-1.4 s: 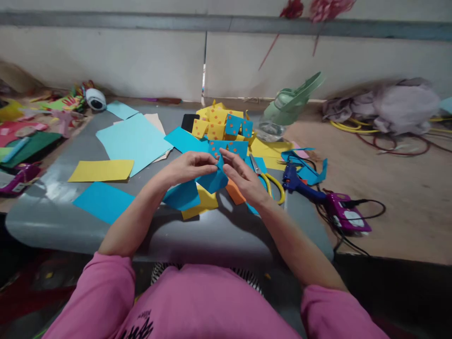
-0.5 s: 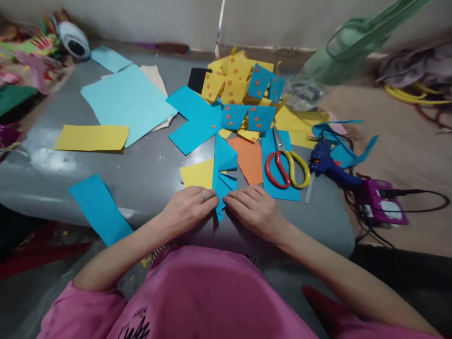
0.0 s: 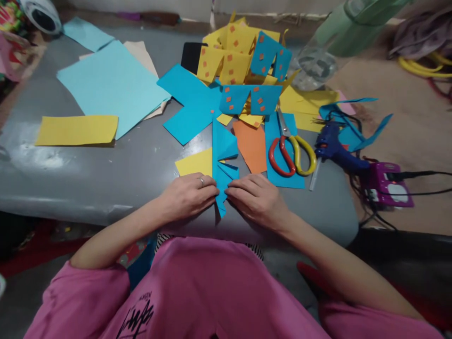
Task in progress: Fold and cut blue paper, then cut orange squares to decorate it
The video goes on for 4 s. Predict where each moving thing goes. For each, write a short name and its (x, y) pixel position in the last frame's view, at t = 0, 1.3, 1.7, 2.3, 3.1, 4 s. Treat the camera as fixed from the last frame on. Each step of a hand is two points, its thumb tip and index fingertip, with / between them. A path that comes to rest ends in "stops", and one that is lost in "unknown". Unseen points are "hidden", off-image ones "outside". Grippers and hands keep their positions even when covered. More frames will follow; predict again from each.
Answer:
plain blue folded paper glasses: (224, 168) (223, 158) stops
left hand: (216, 195)/(215, 194) (215, 179)/(207, 185) (213, 179)/(212, 170) (212, 179)/(217, 166) (212, 177)/(212, 169) (214, 180)/(214, 166)
right hand: (229, 194)/(224, 193) (228, 188)/(226, 182) (228, 189)/(223, 184) (228, 189)/(222, 181) (228, 190)/(223, 183) (236, 190)/(221, 188)

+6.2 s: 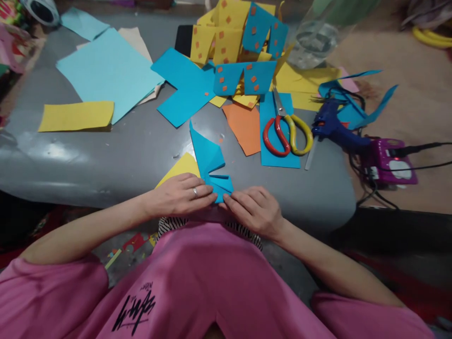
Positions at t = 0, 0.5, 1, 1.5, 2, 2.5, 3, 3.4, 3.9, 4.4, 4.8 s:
plain blue folded paper glasses: (211, 168) (216, 145) (233, 146) (212, 102) (207, 100) (202, 107) (215, 136) (212, 138) (206, 130) (205, 129) (204, 134)
left hand: (209, 204)/(219, 198) (195, 148)/(210, 132) (221, 153)/(250, 137) (260, 58)/(263, 59) (247, 73)/(243, 76) (242, 82)/(235, 87) (237, 93)/(245, 91) (235, 98)/(241, 98) (230, 84)/(230, 97) (233, 94)/(229, 99) (237, 102)/(232, 105)
right hand: (223, 203)/(222, 200) (234, 167)/(236, 163) (240, 146)/(242, 158) (265, 70)/(267, 69) (264, 78)/(255, 94) (243, 103)/(241, 109) (252, 98)/(252, 93) (246, 103)/(244, 104) (239, 104)/(242, 116) (247, 95)/(242, 111) (238, 105)/(240, 117)

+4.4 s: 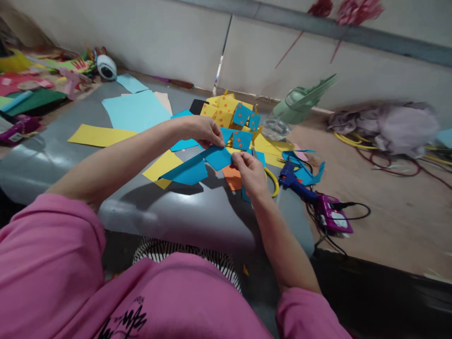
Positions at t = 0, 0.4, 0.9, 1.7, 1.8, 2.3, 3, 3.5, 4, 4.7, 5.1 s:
plain blue folded paper glasses: (202, 164) (201, 167) (203, 165) (207, 168) (211, 170) (206, 157) (202, 174) (202, 170) stops
left hand: (224, 146)/(221, 148) (227, 152)/(223, 152) (231, 149)/(223, 153) (213, 152)/(203, 157) (202, 159)/(194, 161) (200, 154)/(198, 151) (203, 199)/(206, 200) (198, 191)/(197, 185) (197, 185)/(192, 187) (197, 183)/(197, 181) (201, 186)/(196, 182)
right hand: (232, 149)/(229, 158) (227, 153)/(228, 161) (226, 156)/(228, 165) (237, 165)/(236, 177) (244, 167)/(243, 176) (207, 152)/(202, 144) (209, 197)/(204, 196) (208, 187)/(210, 193) (207, 180)/(212, 189) (208, 181)/(211, 178) (210, 176)/(213, 183)

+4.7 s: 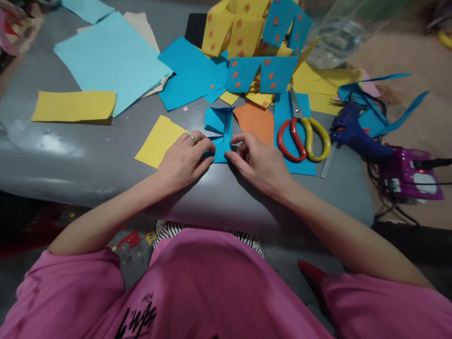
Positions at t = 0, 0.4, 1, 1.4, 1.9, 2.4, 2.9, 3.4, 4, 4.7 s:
left hand: (211, 155)/(211, 152) (217, 159)/(209, 154) (195, 153)/(206, 150) (202, 173)/(216, 161) (204, 170)/(216, 164) (209, 172)/(218, 171) (205, 171)/(217, 174) (209, 170)/(217, 170) (218, 162)/(228, 150) (212, 157)/(223, 139)
right hand: (226, 151)/(230, 145) (228, 144)/(234, 152) (228, 148)/(231, 153) (229, 148)/(232, 152) (228, 151)/(232, 141) (240, 167)/(231, 162) (249, 165)/(232, 163) (235, 169)/(227, 165) (230, 160)/(229, 147) (221, 156)/(223, 153)

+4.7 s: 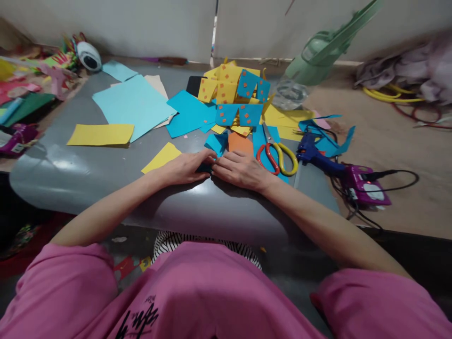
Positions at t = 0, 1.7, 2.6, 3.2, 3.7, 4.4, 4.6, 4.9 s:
plain blue folded paper glasses: (215, 151) (225, 137) (222, 148) (249, 137) (232, 138) (225, 138) (228, 138) (225, 141)
left hand: (206, 172)/(214, 158) (204, 119)/(204, 129) (214, 143)/(209, 151) (213, 148)/(213, 155) (211, 131)/(204, 137) (212, 136)/(219, 128) (212, 139)/(216, 137) (210, 141)/(216, 137)
right hand: (213, 171)/(215, 169) (252, 122)/(240, 123) (222, 133)/(223, 142) (232, 110)/(234, 121) (234, 119)/(227, 120) (245, 130)/(245, 132) stops

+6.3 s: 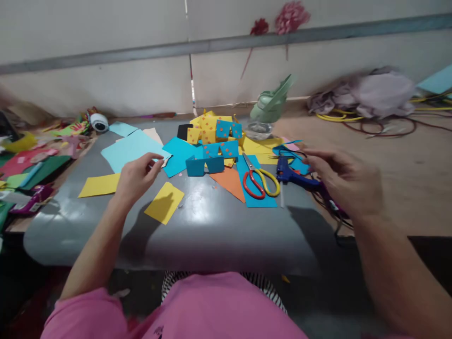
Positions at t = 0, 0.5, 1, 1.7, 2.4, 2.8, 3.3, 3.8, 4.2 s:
orange paper sheet: (230, 182) (230, 182) (230, 182) (227, 177) (226, 185) (214, 205) (207, 211) (212, 199) (212, 199)
small yellow paper rectangle: (165, 202) (165, 202) (165, 202) (165, 202) (165, 202) (169, 192) (161, 194) stops
left hand: (162, 161)/(163, 160) (176, 187)/(175, 183) unknown
right hand: (305, 157)/(297, 152) (328, 165)/(322, 165) (283, 159)/(278, 161) (239, 188)/(240, 195) (244, 194)/(245, 201) (233, 210)/(235, 218) (227, 230)/(222, 214) (229, 218)/(222, 220) (225, 217)/(225, 219)

